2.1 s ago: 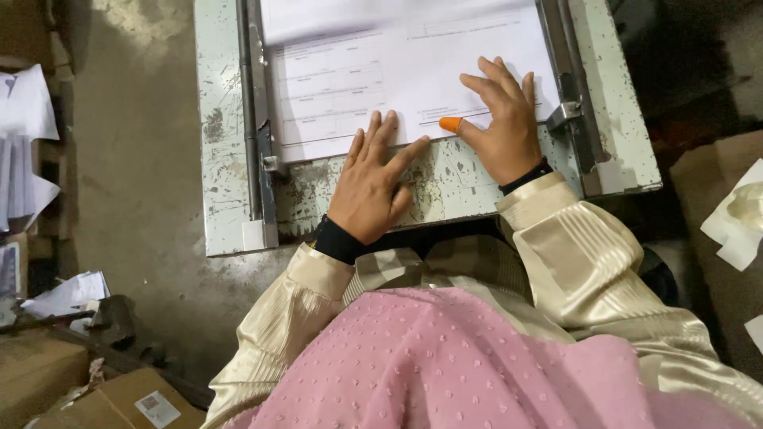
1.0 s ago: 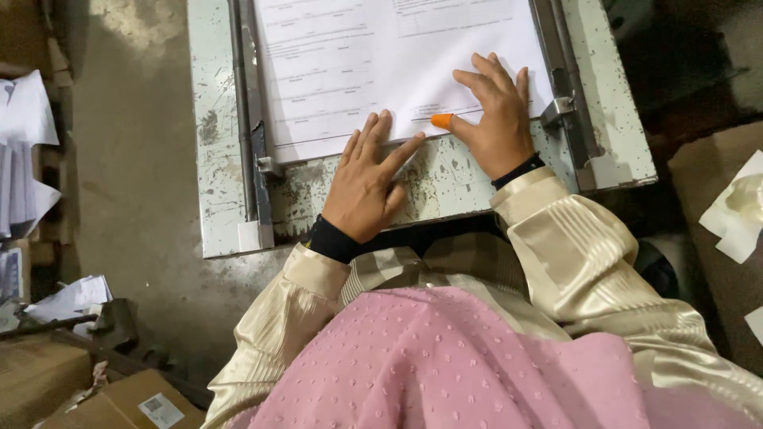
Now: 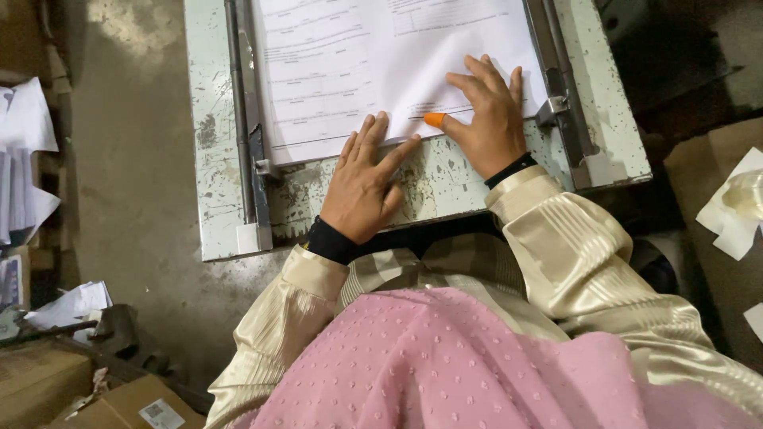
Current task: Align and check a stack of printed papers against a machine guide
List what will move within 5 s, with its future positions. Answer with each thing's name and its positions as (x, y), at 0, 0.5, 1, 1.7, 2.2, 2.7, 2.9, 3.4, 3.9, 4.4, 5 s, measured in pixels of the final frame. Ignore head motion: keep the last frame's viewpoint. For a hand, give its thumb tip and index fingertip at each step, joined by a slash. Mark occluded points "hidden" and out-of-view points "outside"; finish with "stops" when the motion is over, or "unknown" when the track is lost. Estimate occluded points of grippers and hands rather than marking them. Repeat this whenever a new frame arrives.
stack of printed white papers: (398, 69) (399, 70) (397, 69) (397, 68) (398, 71) (400, 72) (399, 70) (400, 58) (395, 49) (366, 16) (395, 48)
left hand: (391, 188)/(415, 136) (391, 188)/(414, 133) (392, 186)/(414, 138) (392, 184)/(415, 139) (394, 186)/(415, 138) (390, 186)/(412, 137) (389, 187)/(413, 145) (393, 184)/(415, 138) (397, 182)/(418, 140) (391, 179)/(399, 137) (407, 185)/(418, 144)

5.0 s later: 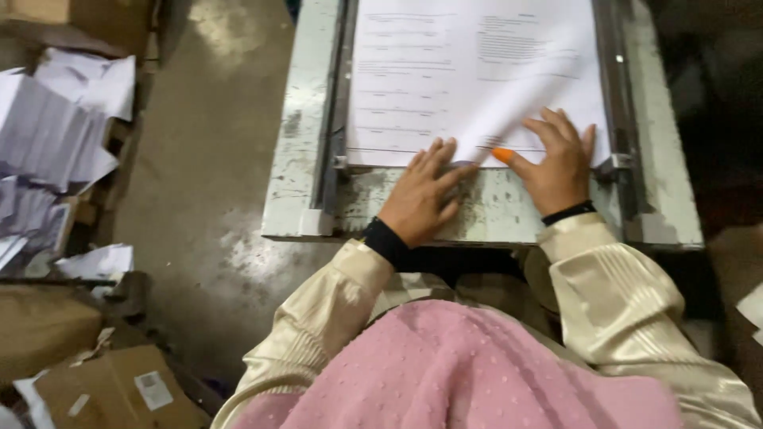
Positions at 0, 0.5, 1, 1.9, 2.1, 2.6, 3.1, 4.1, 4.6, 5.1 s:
stack of printed white papers: (477, 81) (471, 87) (473, 92) (476, 97) (476, 96) (477, 97) (481, 96) (480, 81) (481, 77) (476, 91)

